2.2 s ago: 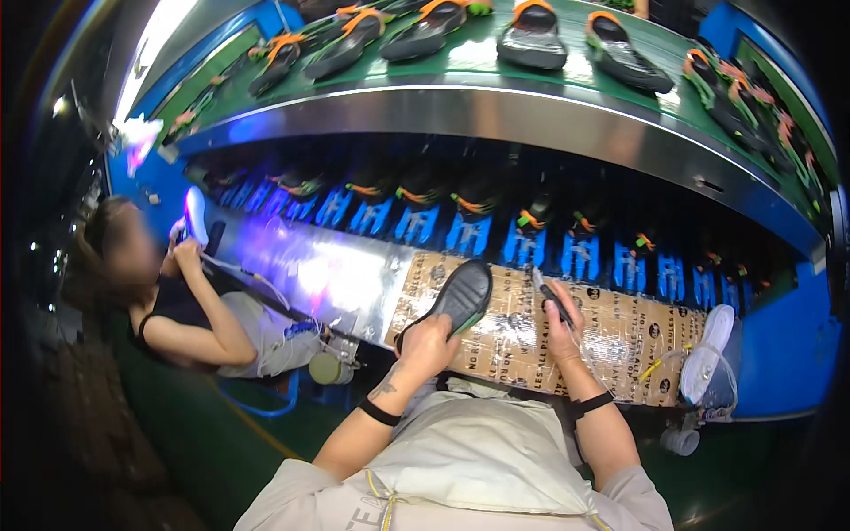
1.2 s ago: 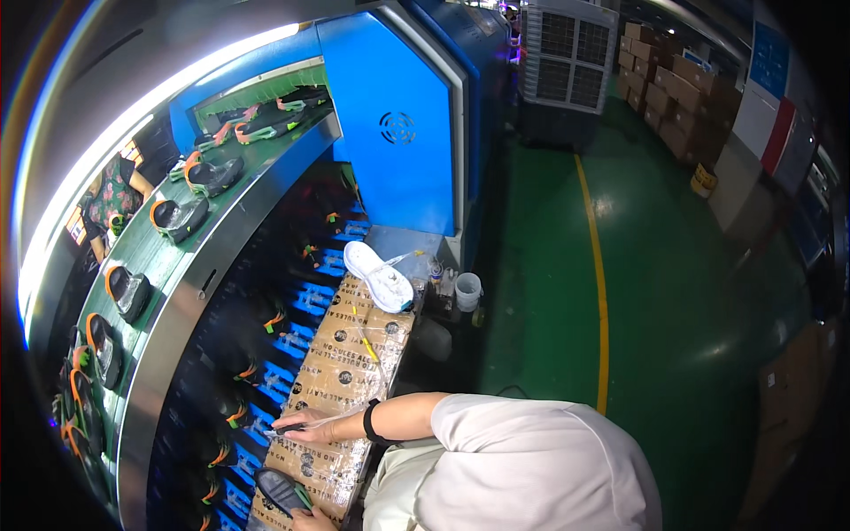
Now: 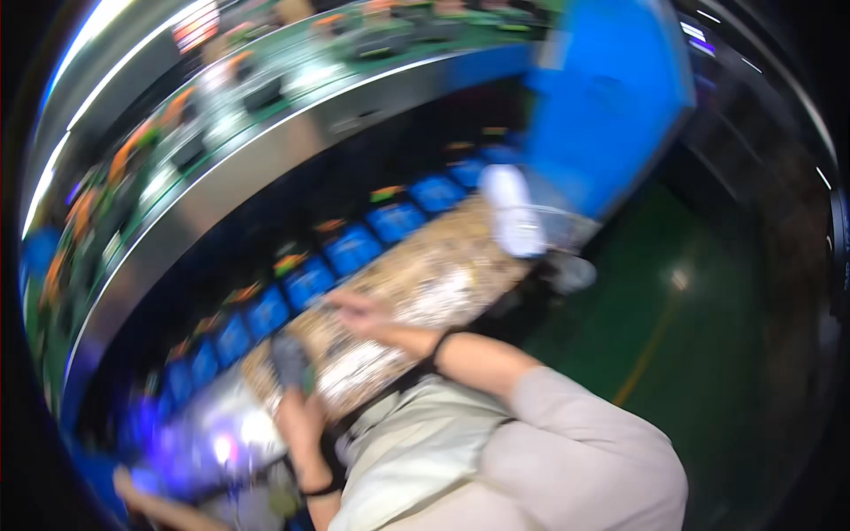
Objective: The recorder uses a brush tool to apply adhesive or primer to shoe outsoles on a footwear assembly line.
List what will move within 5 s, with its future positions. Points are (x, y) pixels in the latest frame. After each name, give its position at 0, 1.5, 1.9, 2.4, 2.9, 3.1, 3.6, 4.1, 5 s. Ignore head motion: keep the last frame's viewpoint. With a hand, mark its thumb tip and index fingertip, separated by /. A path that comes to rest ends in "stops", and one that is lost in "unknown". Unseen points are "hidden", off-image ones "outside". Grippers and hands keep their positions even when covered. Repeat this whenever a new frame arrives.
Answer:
black outsole with orange heel and green trim: (294, 368) (282, 386) (303, 396) (291, 383) (329, 358) (299, 367) (304, 377) (303, 379) (309, 370)
black-handled glue brush with feed tube: (340, 305) (319, 318) (337, 313) (338, 306) (318, 322) (314, 365) (338, 311) (346, 309) (291, 331)
left hand: (308, 406)/(300, 406) (280, 409)/(265, 400) (305, 406)/(288, 400) (279, 390)/(293, 360) (283, 361)/(309, 336) (272, 368)/(296, 346) (268, 367)/(295, 348) (270, 363)/(296, 342) (260, 370)/(283, 338)
right hand: (334, 319)/(324, 304) (317, 330)/(307, 312) (337, 323)/(328, 309) (332, 314)/(325, 307) (312, 330)/(304, 322) (323, 376)/(313, 366) (328, 318)/(319, 309) (336, 313)/(328, 306) (292, 343)/(279, 329)

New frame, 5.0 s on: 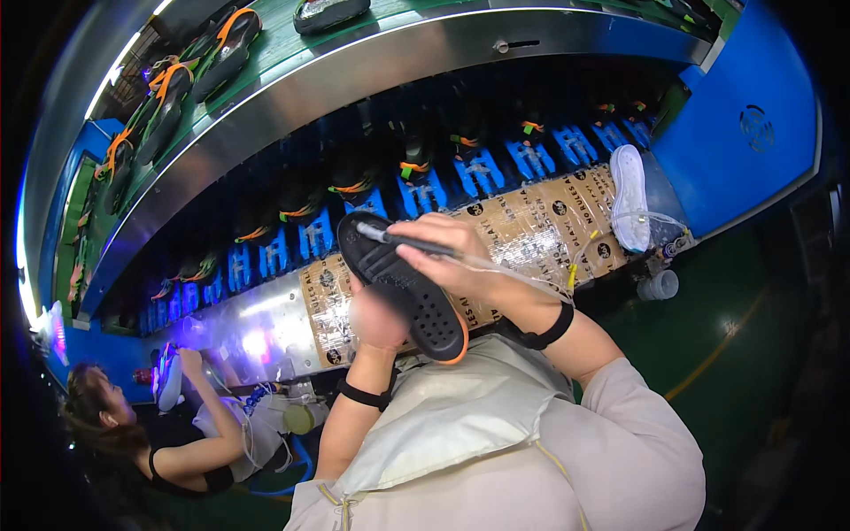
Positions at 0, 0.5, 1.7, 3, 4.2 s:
black outsole with orange heel and green trim: (402, 285) (379, 281) (406, 286) (418, 275) (278, 301)
black-handled glue brush with feed tube: (409, 242) (396, 273) (457, 318) (456, 293) (387, 374)
left hand: (346, 268)/(388, 241) (338, 275)/(365, 247) (354, 285)/(394, 255) (362, 263)/(416, 237) (213, 320)/(290, 251)
right hand: (404, 256)/(394, 235) (394, 295)/(379, 283) (447, 337)/(433, 315) (447, 312)/(445, 285) (387, 386)/(370, 375)

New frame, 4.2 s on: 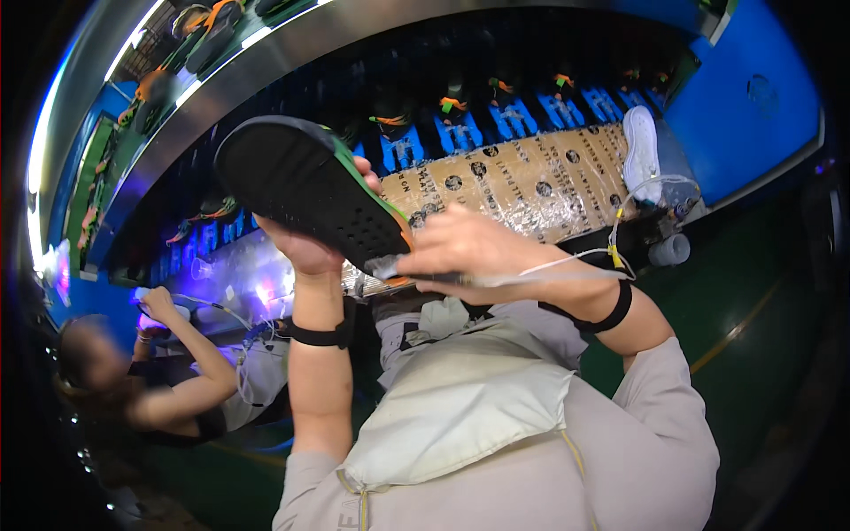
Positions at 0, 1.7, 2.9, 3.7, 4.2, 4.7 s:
black outsole with orange heel and green trim: (316, 194) (399, 191) (408, 259) (406, 248) (380, 236) (347, 224)
black-handled glue brush with feed tube: (425, 275) (422, 280) (441, 197) (398, 222) (389, 242) (387, 285)
left hand: (242, 212)/(334, 145) (352, 144)/(401, 152) (378, 269)/(424, 254) (365, 258)/(403, 230) (348, 254)/(384, 224) (325, 257)/(362, 221)
right hand: (424, 290)/(407, 276) (416, 288)/(396, 270) (420, 201)/(421, 198) (391, 223)/(386, 201) (385, 248)/(370, 226) (388, 292)/(368, 280)

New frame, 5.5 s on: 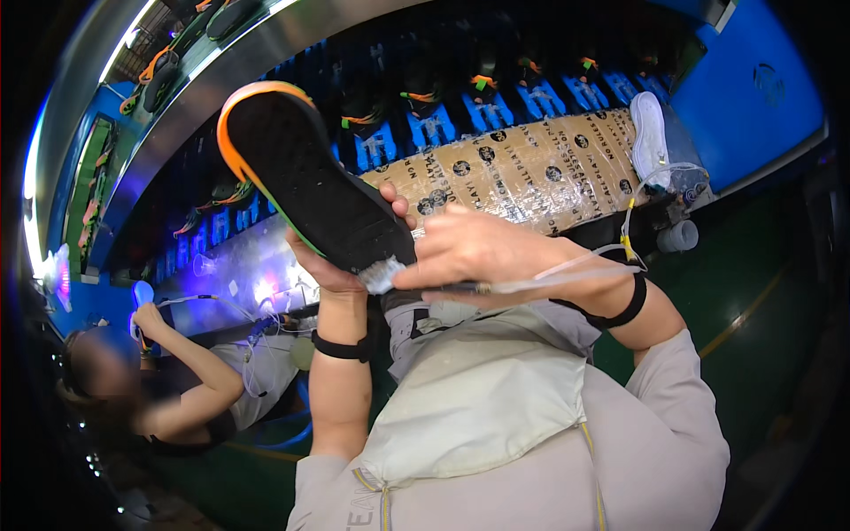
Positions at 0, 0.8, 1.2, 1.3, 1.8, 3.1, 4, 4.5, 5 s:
black outsole with orange heel and green trim: (316, 183) (427, 161) (437, 181) (433, 176) (421, 197) (390, 192) (361, 216) (359, 246) (334, 214)
black-handled glue brush with feed tube: (432, 283) (453, 270) (456, 274) (462, 262) (441, 201) (485, 210) (499, 188) (501, 186) (427, 241)
left hand: (275, 231)/(357, 173) (374, 161)/(414, 161) (393, 162)/(420, 169) (389, 165)/(417, 170) (376, 198)/(431, 188) (368, 222)/(383, 201) (336, 243)/(375, 209) (338, 268)/(372, 240) (307, 242)/(353, 201)
right hand: (434, 306)/(410, 292) (456, 290)/(433, 276) (468, 291)/(438, 278) (466, 290)/(435, 277) (446, 214)/(427, 184) (468, 213)/(461, 205) (488, 192)/(485, 178) (495, 190)/(493, 178) (428, 254)/(414, 228)

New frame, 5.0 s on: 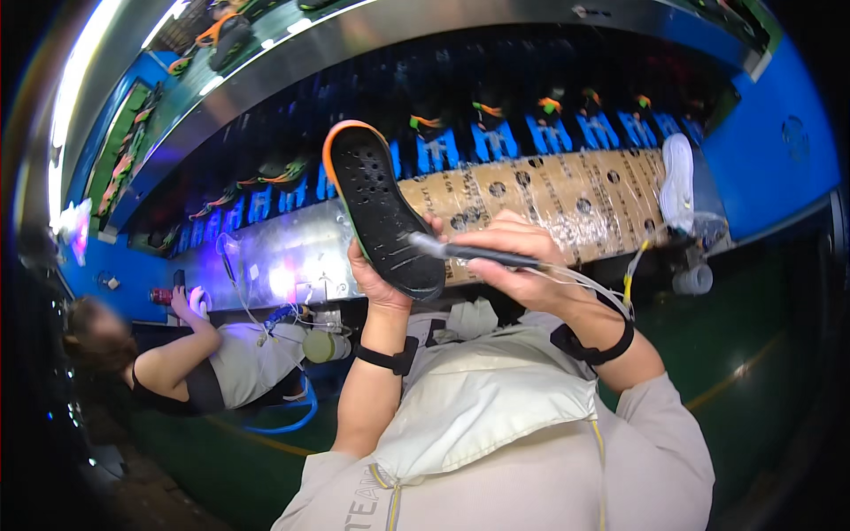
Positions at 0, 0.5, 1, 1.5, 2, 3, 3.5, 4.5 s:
black outsole with orange heel and green trim: (381, 212) (367, 214) (388, 208) (435, 240) (430, 248) (428, 272) (442, 282) (437, 277)
black-handled glue brush with feed tube: (475, 252) (443, 308) (466, 311) (490, 212) (463, 269) (502, 177) (491, 178) (495, 200)
left hand: (350, 235)/(402, 203) (333, 250)/(400, 215) (338, 245)/(414, 208) (386, 251)/(449, 232) (390, 258)/(440, 247) (388, 284)/(432, 278) (383, 282)/(458, 280) (383, 285)/(452, 271)
right hand: (474, 265)/(465, 238) (438, 327)/(426, 308) (464, 340)/(444, 320) (476, 228)/(472, 202) (463, 282)/(453, 263) (476, 201)/(483, 164) (475, 211)/(477, 159) (464, 244)/(482, 176)

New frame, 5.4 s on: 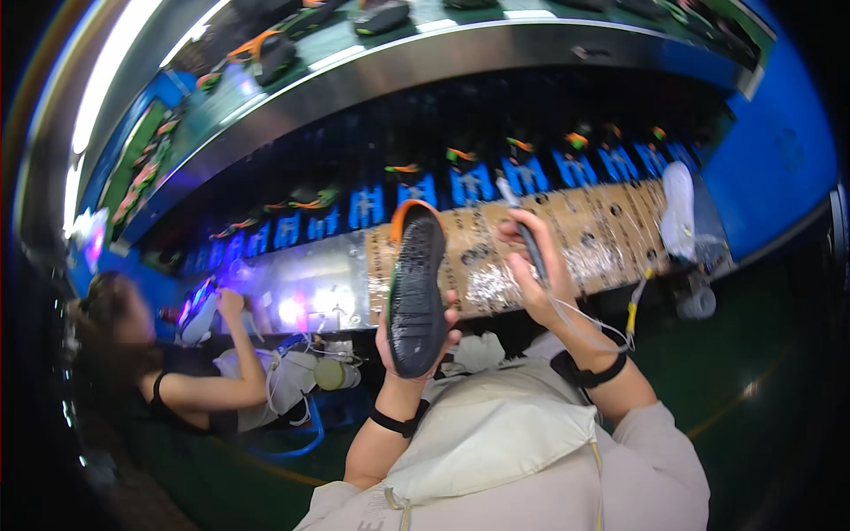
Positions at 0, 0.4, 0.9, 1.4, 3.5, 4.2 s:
black outsole with orange heel and green trim: (417, 288) (394, 293) (208, 97) (218, 100) (224, 91) (224, 91)
black-handled glue brush with feed tube: (525, 232) (551, 234) (542, 238) (541, 238) (539, 246) (480, 243)
black outsole with orange heel and green trim: hidden hidden hidden hidden (256, 221) (443, 280)
left hand: (383, 305)/(430, 282) (354, 304)/(411, 281) (235, 131)/(264, 119) (223, 123)/(195, 118) (250, 231)/(255, 219) (388, 262)/(436, 239)
right hand: (512, 258)/(514, 213) (545, 247)/(546, 222) (535, 249)/(537, 224) (535, 252)/(535, 228) (531, 250)/(531, 234) (475, 249)/(466, 242)

